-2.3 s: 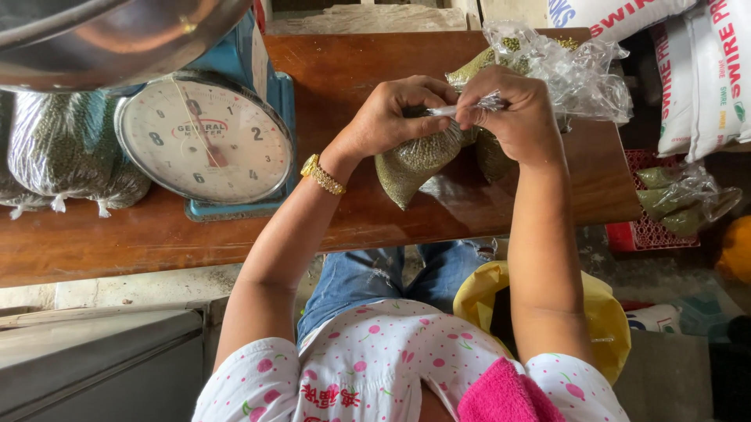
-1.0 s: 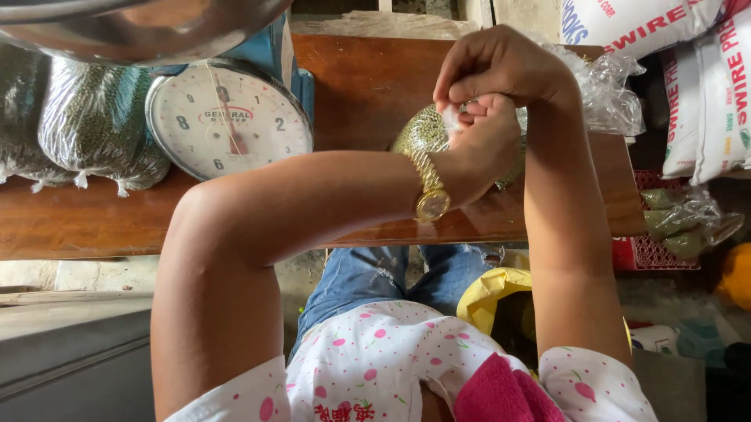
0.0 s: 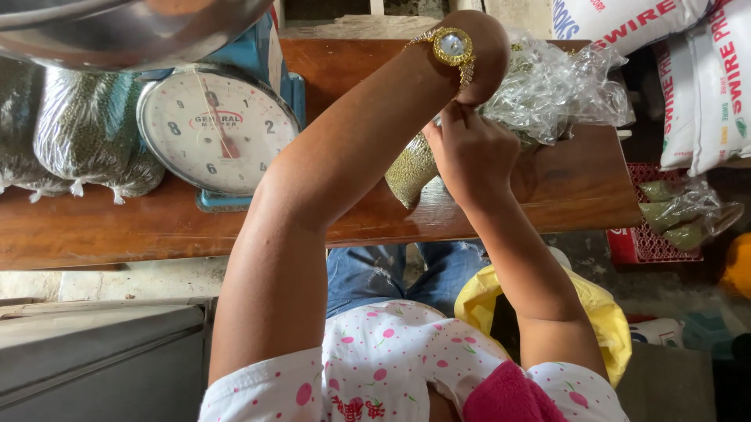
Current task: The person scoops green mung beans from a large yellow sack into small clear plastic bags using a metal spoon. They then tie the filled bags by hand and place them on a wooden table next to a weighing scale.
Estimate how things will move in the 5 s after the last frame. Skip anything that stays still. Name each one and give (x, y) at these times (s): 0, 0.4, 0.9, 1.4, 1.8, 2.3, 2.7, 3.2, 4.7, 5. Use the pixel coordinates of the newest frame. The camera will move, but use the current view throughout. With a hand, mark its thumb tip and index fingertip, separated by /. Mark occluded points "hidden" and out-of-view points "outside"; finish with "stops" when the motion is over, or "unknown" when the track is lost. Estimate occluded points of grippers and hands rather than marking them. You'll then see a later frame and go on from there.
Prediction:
clear plastic bag of green mung beans: (415, 164) (413, 156) (421, 163) (433, 160) (431, 159) (430, 158) (429, 157) (432, 158) (429, 163) (426, 163)
left hand: (448, 100)/(457, 91) (435, 109)/(446, 103) (454, 114)/(449, 119) (449, 116)/(447, 125) (446, 114)/(447, 113) (457, 116)/(450, 110) (450, 115)/(450, 107) (458, 117)/(455, 110) (450, 121)/(444, 116) (453, 122)/(448, 118)
right hand: (431, 117)/(449, 114) (440, 104)/(440, 122) (447, 123)/(450, 125) (454, 114)/(460, 122) (457, 114)/(452, 123) (472, 104)/(475, 125) (467, 102)/(455, 98) (463, 113)/(470, 120) (452, 115)/(460, 118) (454, 116)/(460, 117)

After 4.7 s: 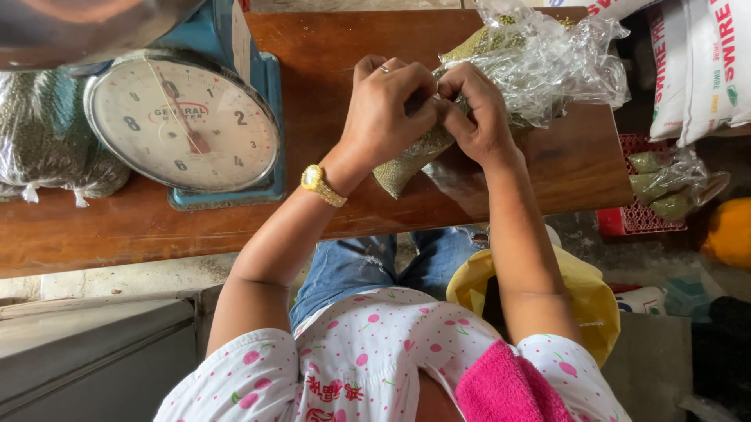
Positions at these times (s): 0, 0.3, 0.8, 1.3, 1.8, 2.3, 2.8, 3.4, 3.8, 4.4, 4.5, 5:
left hand: (434, 105)/(428, 100) (437, 106)/(433, 102) (432, 100)/(430, 98) (435, 101)/(435, 107) (438, 100)/(435, 106) (437, 101)/(438, 88) (441, 100)/(439, 91) (450, 90)/(454, 82) (449, 96)/(454, 96) (439, 110)/(439, 101) (432, 108)/(436, 101) (438, 105)/(438, 105)
right hand: (437, 99)/(445, 102) (438, 99)/(445, 100) (444, 112)/(442, 105) (438, 103)/(439, 97) (440, 101)/(442, 95) (456, 90)/(456, 99) (459, 89)/(455, 94) (455, 83)/(457, 86) (448, 87)/(454, 87) (438, 87)/(441, 87) (434, 89)/(438, 89) (431, 92)/(436, 90)

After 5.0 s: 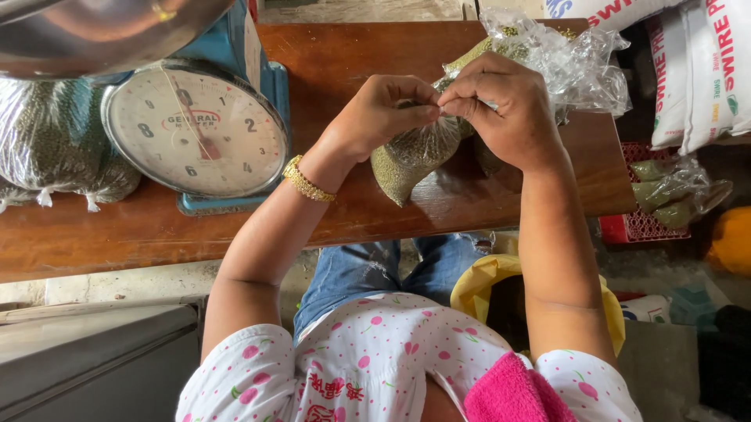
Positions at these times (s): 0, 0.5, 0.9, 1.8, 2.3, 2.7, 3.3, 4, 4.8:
clear plastic bag of green mung beans: (414, 150) (417, 151) (410, 153) (368, 122) (343, 170) (337, 171) (337, 171) (345, 170) (338, 158)
left hand: (444, 114)/(445, 114) (446, 115)/(443, 108) (418, 108)/(415, 103) (363, 147)/(364, 143) (358, 253)/(361, 249) (294, 224)/(296, 217) (299, 255)/(293, 262) (343, 192)/(318, 166) (309, 212)/(292, 182)
right hand: (438, 102)/(443, 100) (437, 96)/(441, 95) (431, 140)/(439, 100) (364, 164)/(394, 87) (383, 183)/(370, 200) (385, 163)/(368, 161) (391, 158)/(375, 153) (375, 166)/(381, 123) (317, 212)/(321, 165)

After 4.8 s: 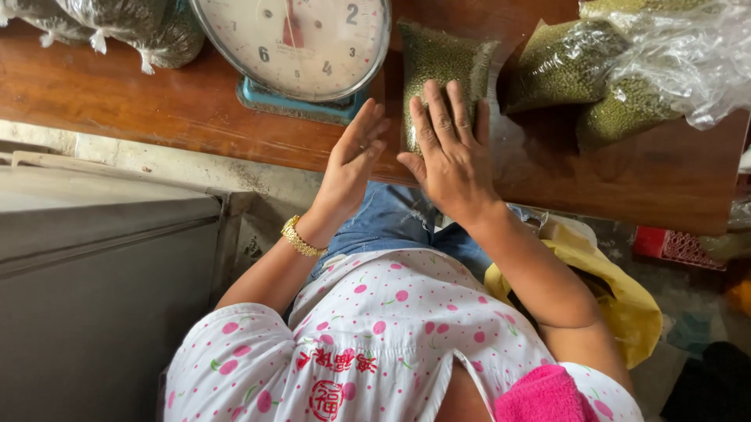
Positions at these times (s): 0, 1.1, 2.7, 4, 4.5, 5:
clear plastic bag of green mung beans: (445, 94) (463, 127) outside hidden hidden hidden
left hand: (382, 146)/(370, 106) (495, 134)/(445, 87) outside unknown
right hand: (397, 151)/(418, 97) (495, 129)/(505, 107) (578, 227)/(571, 209) (561, 268)/(554, 244) (582, 329)/(578, 303) (561, 346)/(554, 321)

